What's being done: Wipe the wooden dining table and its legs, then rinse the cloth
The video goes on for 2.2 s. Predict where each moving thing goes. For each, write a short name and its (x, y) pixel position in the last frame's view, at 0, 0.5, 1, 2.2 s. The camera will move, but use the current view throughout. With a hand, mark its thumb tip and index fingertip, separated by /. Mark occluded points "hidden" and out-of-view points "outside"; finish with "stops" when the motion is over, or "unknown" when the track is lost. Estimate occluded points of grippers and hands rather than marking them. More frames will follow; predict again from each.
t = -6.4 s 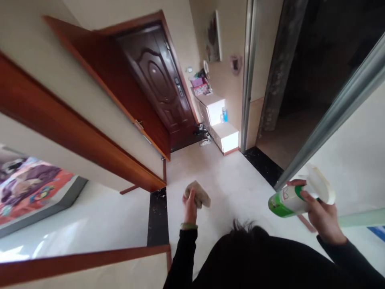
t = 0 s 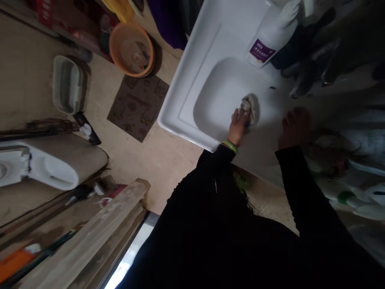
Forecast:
gray-beige cleaning cloth: (250, 108) (255, 115) (248, 116) (248, 117)
chrome faucet lever: (333, 66) (326, 51) (322, 49) (322, 49)
left hand: (244, 112)/(239, 108) (238, 119)/(238, 117) (239, 116)/(243, 115) (325, 248)/(311, 224)
right hand: (300, 111)/(294, 107) (345, 75)/(329, 72) (252, 117)/(257, 116) (260, 113)/(265, 117)

